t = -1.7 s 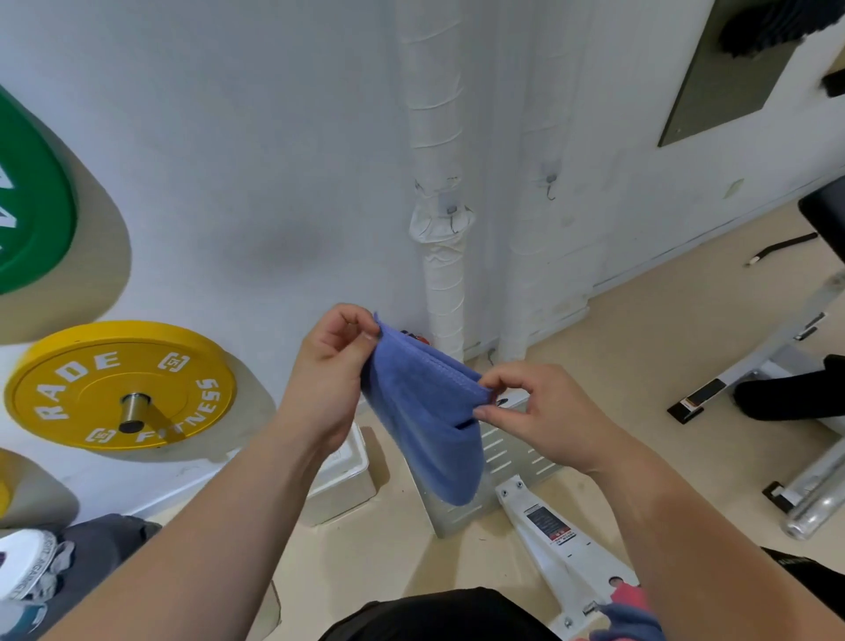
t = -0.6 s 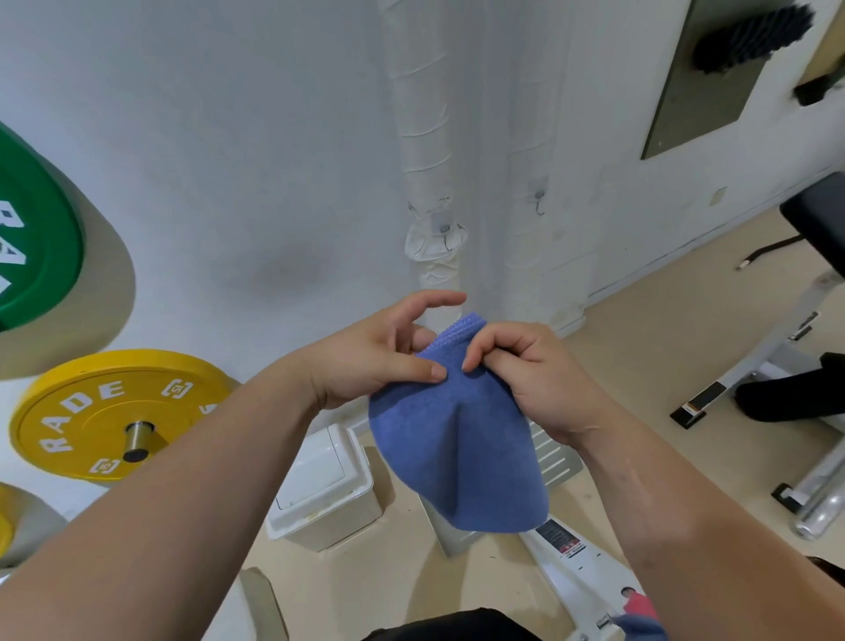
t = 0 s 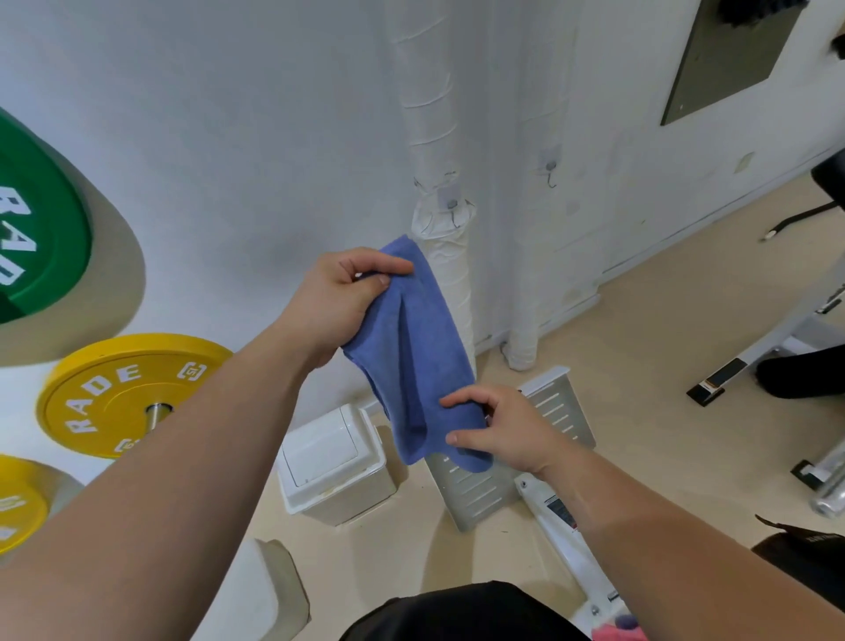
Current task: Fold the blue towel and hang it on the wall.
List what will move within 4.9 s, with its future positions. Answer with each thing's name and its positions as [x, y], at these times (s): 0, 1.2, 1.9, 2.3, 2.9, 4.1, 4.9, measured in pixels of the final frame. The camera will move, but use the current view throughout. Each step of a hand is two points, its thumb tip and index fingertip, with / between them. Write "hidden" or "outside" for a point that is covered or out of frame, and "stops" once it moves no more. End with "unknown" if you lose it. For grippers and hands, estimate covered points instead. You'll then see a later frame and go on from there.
blue towel: [416, 357] [467, 400] [508, 420] [509, 391] [453, 278] [530, 108] outside
left hand: [382, 278]/[411, 269] [484, 407]/[474, 365] [469, 413]/[479, 346] [457, 362]/[439, 321] [438, 309]/[420, 256] [507, 131]/[507, 116] outside
right hand: [448, 436]/[441, 406] [490, 368]/[475, 359] [515, 358]/[507, 313] [542, 369]/[549, 304] [486, 278]/[474, 256] [557, 117]/[547, 105] outside

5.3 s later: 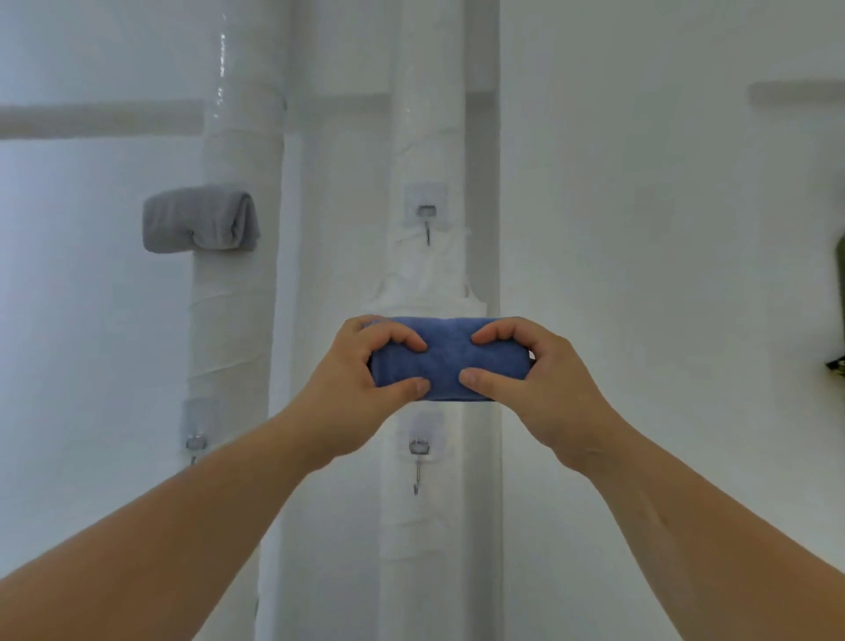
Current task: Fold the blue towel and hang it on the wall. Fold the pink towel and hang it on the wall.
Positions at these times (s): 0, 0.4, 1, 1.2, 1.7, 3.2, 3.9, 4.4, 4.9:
blue towel: [446, 358] [425, 216] [423, 216] [420, 222] [424, 219] [392, 228] hidden hidden hidden
left hand: [420, 385]/[423, 349] [402, 238]/[406, 211] [404, 236]/[404, 209] [403, 221]/[408, 216] [415, 240]/[409, 189] [311, 451]/[306, 367] outside/[59, 610] outside unknown
right hand: [464, 377]/[477, 344] [442, 227]/[451, 199] [440, 228]/[445, 204] [440, 224]/[446, 208] [442, 226]/[446, 180] [345, 409]/[377, 346] outside unknown

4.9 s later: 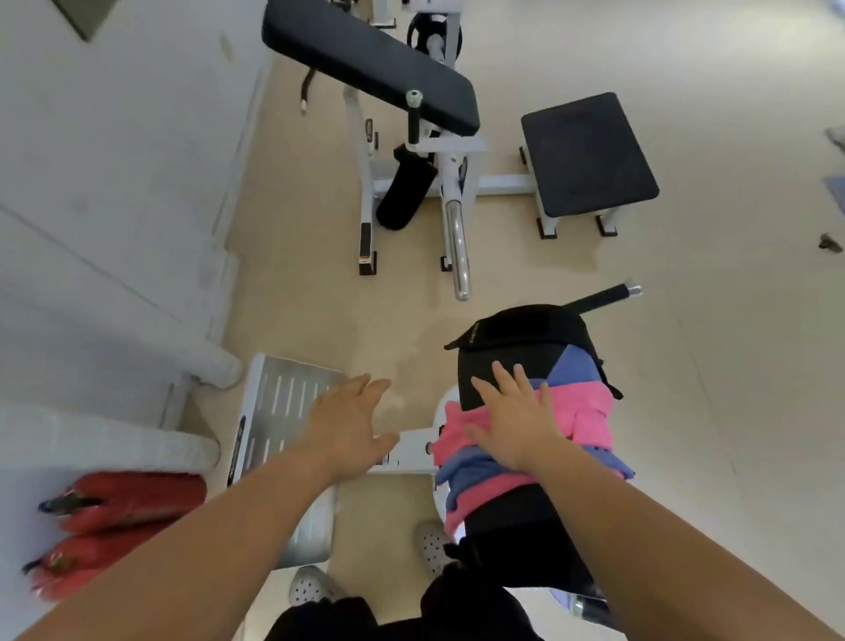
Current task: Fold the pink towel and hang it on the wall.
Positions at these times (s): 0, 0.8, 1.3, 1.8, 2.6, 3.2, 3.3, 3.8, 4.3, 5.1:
blue towel: [478, 465] [584, 443] [608, 450] [698, 499] [765, 586] outside outside outside hidden hidden
left hand: [397, 429]/[384, 373] [537, 479]/[530, 448] [539, 461]/[541, 458] [559, 479]/[547, 448] [558, 418]/[555, 428] [505, 439]/[485, 405] [460, 424]/[442, 404] [241, 537]/[203, 500] outside outside
right hand: [467, 416]/[474, 371] [568, 470]/[577, 450] [591, 450]/[593, 459] [622, 432]/[627, 447] [666, 498]/[658, 499] [621, 413]/[634, 437] [586, 413]/[592, 419] [344, 426]/[377, 440] outside outside

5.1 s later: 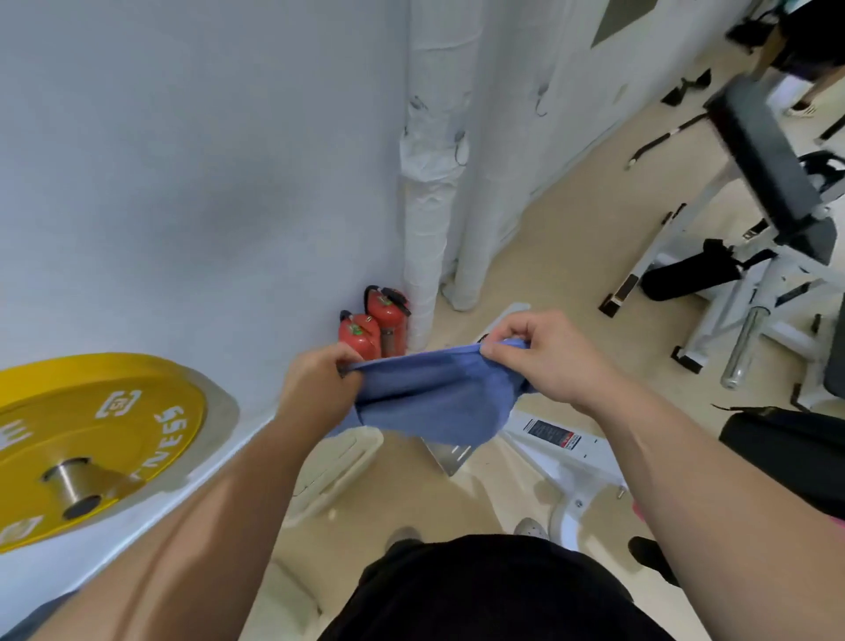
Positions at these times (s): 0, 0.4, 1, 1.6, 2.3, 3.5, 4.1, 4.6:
blue towel: [429, 394] [388, 381] [403, 395] [425, 377] [424, 384] [430, 331] [529, 275] [545, 269]
left hand: [346, 378]/[359, 372] [289, 394]/[315, 392] [358, 391]/[365, 388] [376, 350]/[392, 363] [389, 352]/[413, 350] [358, 256]/[380, 263] [426, 258]/[437, 249] [406, 266]/[435, 254]
right hand: [485, 347]/[486, 353] [455, 324]/[458, 332] [434, 323]/[427, 351] [478, 346]/[471, 331] [417, 353]/[423, 357] [502, 325]/[512, 326] [599, 225]/[614, 221] [619, 189]/[636, 178]

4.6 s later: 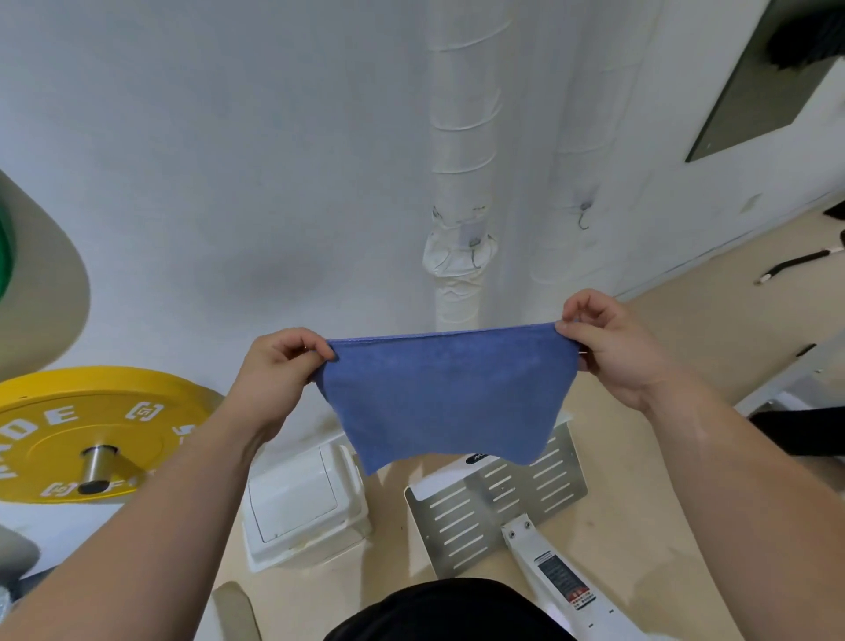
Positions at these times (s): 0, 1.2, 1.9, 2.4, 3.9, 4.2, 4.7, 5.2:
blue towel: [446, 394] [429, 460] [421, 449] [419, 397] [423, 388] [402, 384] [402, 404] [440, 423]
left hand: [315, 360]/[333, 357] [420, 399]/[427, 391] [398, 375]/[407, 361] [356, 338]/[379, 319] [408, 324]/[454, 318] [347, 307]/[383, 289] [316, 367]/[324, 334] [395, 408]/[420, 372]
right hand: [558, 327]/[566, 321] [423, 408]/[422, 399] [443, 415]/[459, 413] [471, 370]/[490, 365] [448, 425]/[438, 410] [454, 431]/[433, 421] [508, 431]/[490, 433] [482, 399]/[465, 390]

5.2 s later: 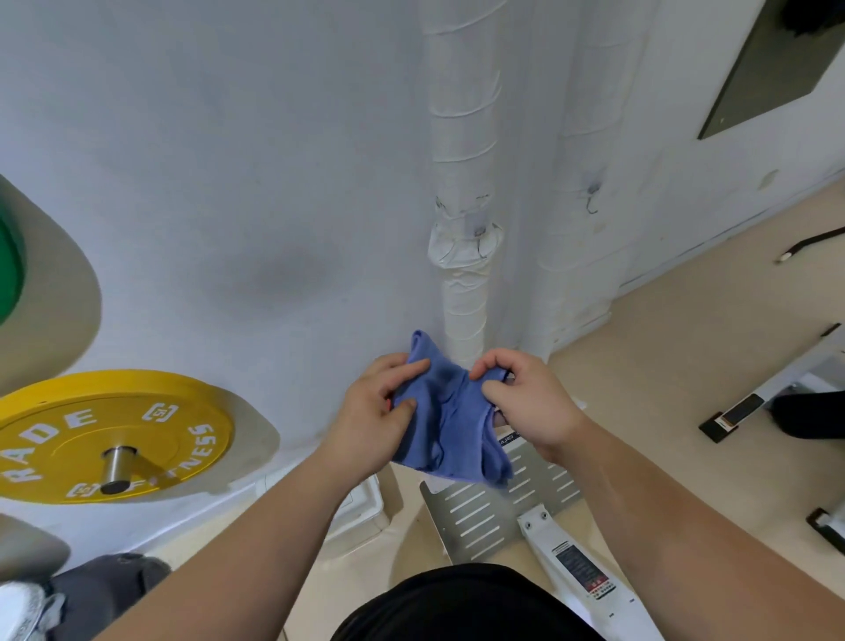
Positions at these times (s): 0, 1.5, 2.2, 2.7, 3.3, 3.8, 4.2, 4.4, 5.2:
blue towel: [449, 416] [497, 363] [437, 249] [489, 186] [544, 26] outside outside outside outside
left hand: [402, 403]/[427, 365] [453, 364]/[411, 315] [411, 276]/[407, 218] [458, 194]/[461, 176] [497, 38]/[524, 12] outside outside outside outside
right hand: [491, 390]/[473, 382] [532, 316]/[545, 272] [465, 274]/[464, 212] [517, 188]/[513, 168] [572, 19]/[571, 12] outside outside outside outside

